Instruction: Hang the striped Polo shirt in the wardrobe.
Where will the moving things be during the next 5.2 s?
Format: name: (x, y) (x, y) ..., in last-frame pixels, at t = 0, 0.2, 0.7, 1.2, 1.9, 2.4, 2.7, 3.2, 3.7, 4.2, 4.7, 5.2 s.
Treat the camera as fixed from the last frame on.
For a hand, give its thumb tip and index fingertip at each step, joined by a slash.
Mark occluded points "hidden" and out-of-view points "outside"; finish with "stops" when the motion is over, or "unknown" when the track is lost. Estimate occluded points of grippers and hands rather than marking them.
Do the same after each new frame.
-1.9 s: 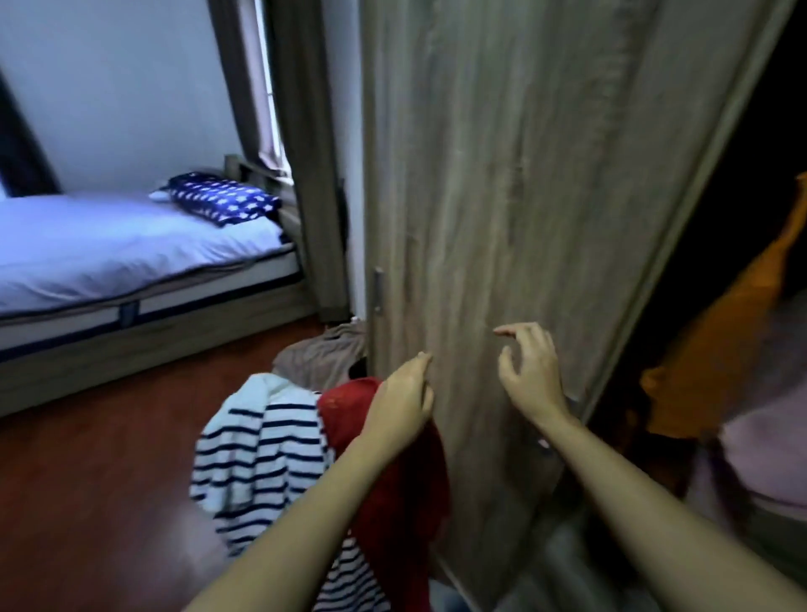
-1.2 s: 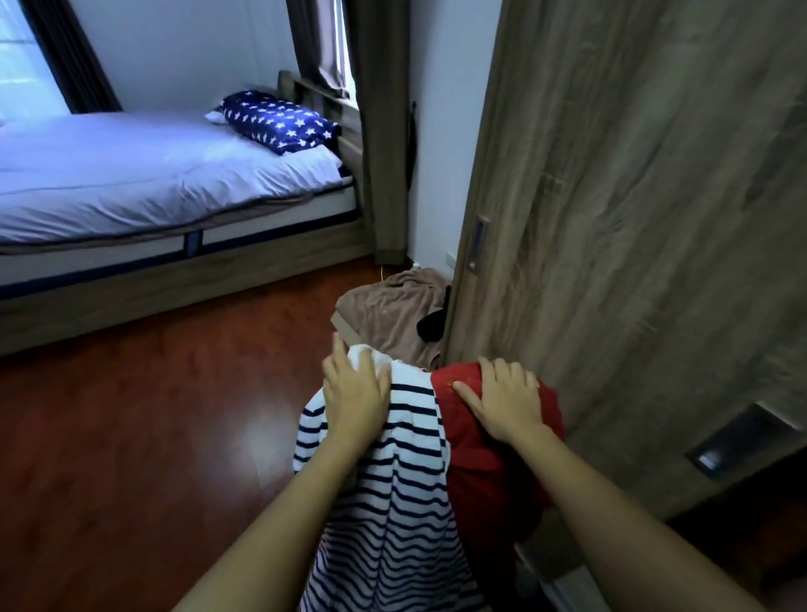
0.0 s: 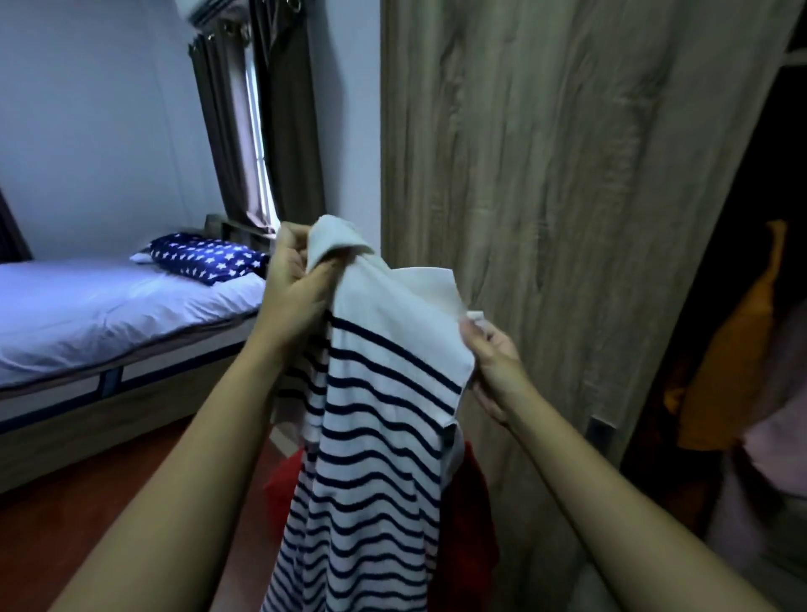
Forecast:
striped polo shirt: (372, 429) (433, 425) (521, 498) (506, 466) (643, 537) outside outside outside outside outside outside outside
left hand: (349, 249)/(330, 245) (364, 264)/(339, 224) (472, 284)/(511, 253) (410, 240)/(420, 219) (593, 394)/(566, 339) (671, 453)/(680, 406) (629, 345)/(635, 319) (687, 341)/(674, 334) outside outside outside outside
right hand: (455, 320)/(450, 325) (542, 270)/(532, 268) (527, 444)/(554, 403) (563, 435)/(554, 413) (663, 323)/(633, 294) outside outside outside outside outside outside outside

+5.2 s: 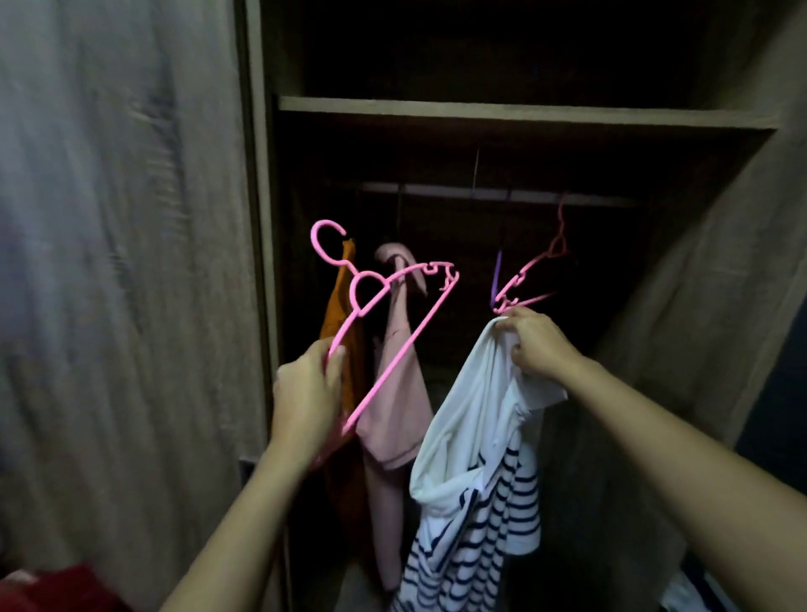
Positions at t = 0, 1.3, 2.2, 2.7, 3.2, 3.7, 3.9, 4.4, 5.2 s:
striped polo shirt: (479, 480) (513, 542) (469, 556) (463, 559) (427, 564) (431, 559) (408, 557) (428, 555) (366, 581)
pink plastic hanger: (376, 315) (415, 297) (473, 374) (479, 362) (438, 345) (420, 326) (428, 322) (457, 304) (448, 341)
left hand: (340, 344)/(340, 336) (402, 511)/(403, 475) (373, 373)/(380, 355) (371, 388)/(377, 353) (340, 366)/(364, 350) (320, 339)/(338, 313) (327, 333)/(342, 307) (303, 405)/(291, 338) (328, 385)/(329, 389)
right hand: (518, 344)/(498, 331) (467, 284)/(477, 277) (508, 378)/(539, 385) (528, 359)/(522, 350) (621, 368)/(598, 363) (587, 408)/(613, 374) (564, 358)/(572, 332) (560, 328)/(574, 336) (454, 328)/(452, 365)

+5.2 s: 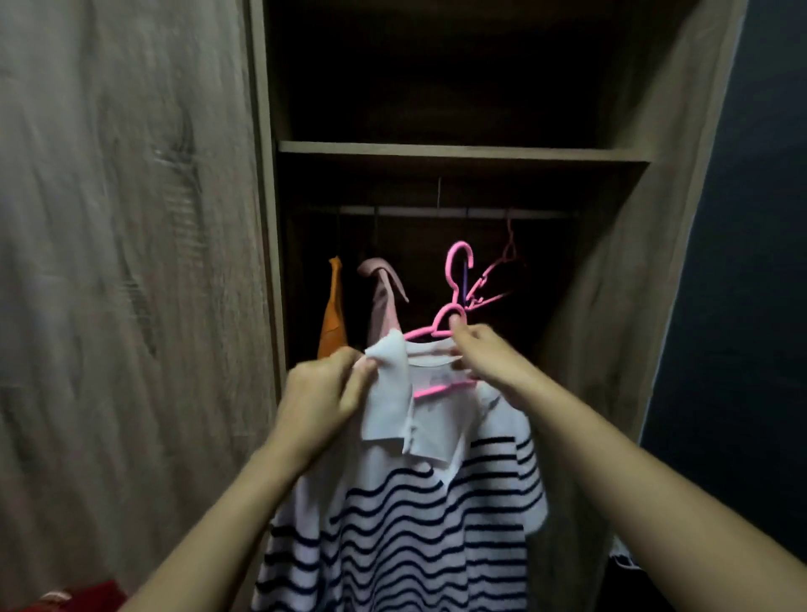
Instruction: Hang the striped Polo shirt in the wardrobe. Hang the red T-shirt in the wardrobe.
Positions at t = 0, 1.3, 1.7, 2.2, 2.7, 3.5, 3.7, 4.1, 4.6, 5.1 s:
striped polo shirt: (416, 492) (447, 329) (444, 338) (448, 362) (285, 584) stops
red shirt with orange collar trim: (76, 599) (76, 599) (76, 599) (76, 599) (76, 599) outside outside outside hidden outside
pink plastic hanger: (448, 326) (418, 214) (413, 239) (417, 228) hidden hidden hidden hidden hidden (414, 241)
left hand: (370, 362)/(364, 369) (397, 297)/(387, 268) (405, 296)/(390, 264) (378, 307)/(363, 282) (168, 500)/(153, 466) outside outside outside outside (257, 411)/(262, 420)
right hand: (450, 317)/(448, 347) (425, 247)/(421, 245) (421, 261)/(419, 263) (417, 263)/(421, 243) (266, 422)/(254, 390) outside outside outside (227, 433)/(219, 436) (490, 366)/(449, 370)

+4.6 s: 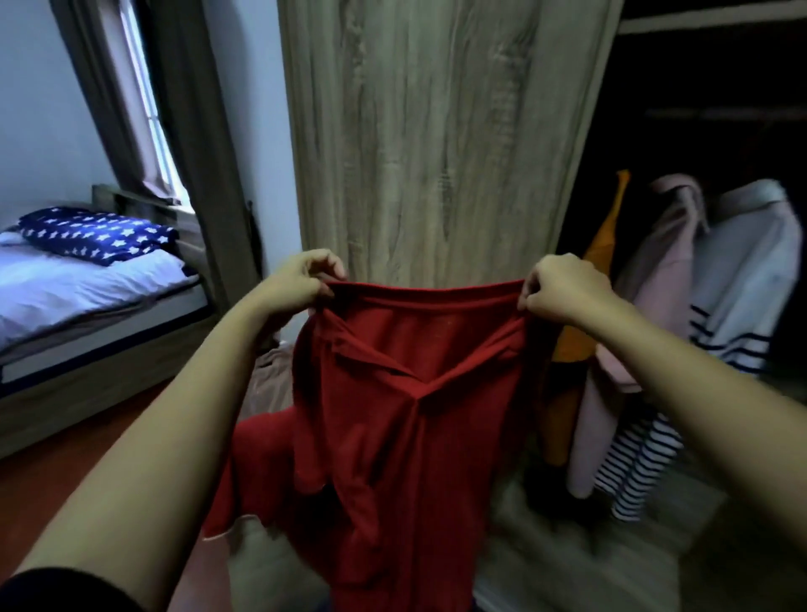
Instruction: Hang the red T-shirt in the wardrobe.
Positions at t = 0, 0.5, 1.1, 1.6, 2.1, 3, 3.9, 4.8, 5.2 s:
red shirt with orange collar trim: (410, 429) (668, 407) outside outside outside (803, 445) outside (764, 456) (776, 435)
purple plastic hanger: outside outside outside outside outside (720, 329) outside (790, 277) outside
left hand: (329, 300)/(345, 282) (570, 284)/(571, 294) outside outside (804, 215)/(779, 219) (618, 375)/(603, 373) (634, 420)/(608, 412) (668, 273)/(651, 272) (675, 259)/(691, 206)
right hand: (526, 299)/(517, 301) outside outside outside outside outside/(768, 255) outside outside outside

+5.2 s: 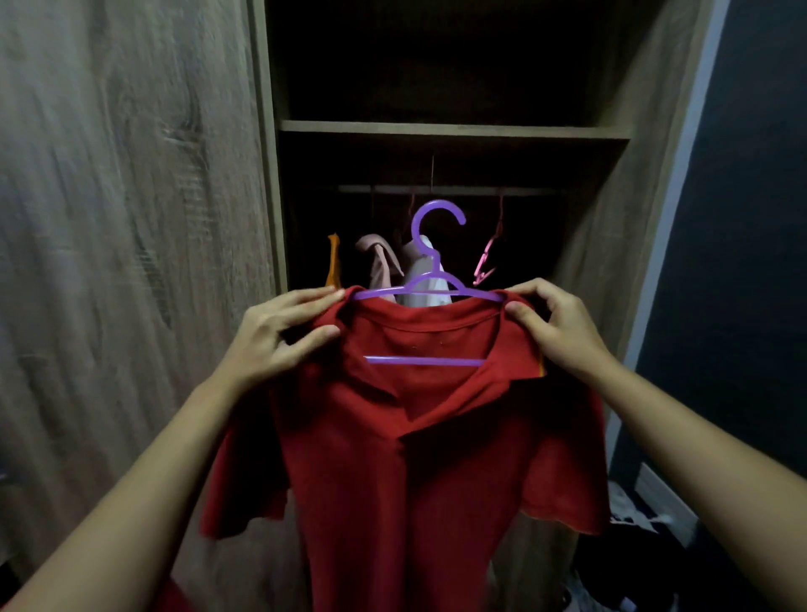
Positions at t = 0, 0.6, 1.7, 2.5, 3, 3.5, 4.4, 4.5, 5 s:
red shirt with orange collar trim: (416, 454) (402, 455) (443, 455) (445, 392) (422, 378) (442, 363) (499, 324) (494, 327) (484, 322)
purple plastic hanger: (432, 291) (409, 295) (447, 274) (462, 263) (456, 267) (474, 261) (475, 189) (474, 190) (484, 188)
pink plastic hanger: (488, 252) (488, 252) (488, 252) (488, 252) (479, 238) (517, 244) (540, 240) (541, 242) (541, 256)
left hand: (338, 325)/(341, 278) (333, 304)/(327, 296) (290, 418)/(296, 390) (456, 315)/(440, 325) (423, 315)/(425, 317) (467, 290)/(458, 293) (487, 238)/(477, 244) (490, 242)/(475, 246) (467, 255)/(447, 235)
right hand: (507, 306)/(501, 292) (505, 336)/(518, 323) (512, 279)/(509, 270) (484, 267)/(477, 252) (441, 235)/(442, 249) (502, 272)/(501, 255) (550, 273)/(548, 243) (550, 273)/(548, 243) (500, 279)/(502, 241)

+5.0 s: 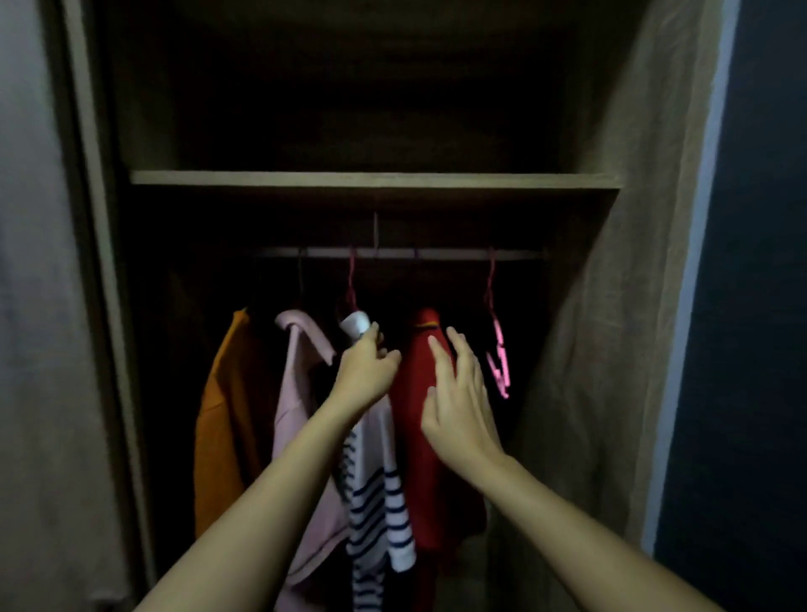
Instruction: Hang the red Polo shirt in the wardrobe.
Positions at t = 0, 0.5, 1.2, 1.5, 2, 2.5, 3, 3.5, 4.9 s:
pink plastic hanger: (497, 338) (497, 338) (497, 338) (497, 338) (497, 338) (497, 338) (497, 338) (511, 341) (207, 568)
left hand: (394, 347)/(371, 317) outside outside outside outside outside (407, 391)/(414, 408) (522, 327)/(488, 334) outside
right hand: (433, 389)/(436, 332) outside/(25, 535) outside outside outside (274, 501)/(233, 496) (505, 462)/(462, 452) (597, 437)/(552, 428) (485, 553)/(460, 485)

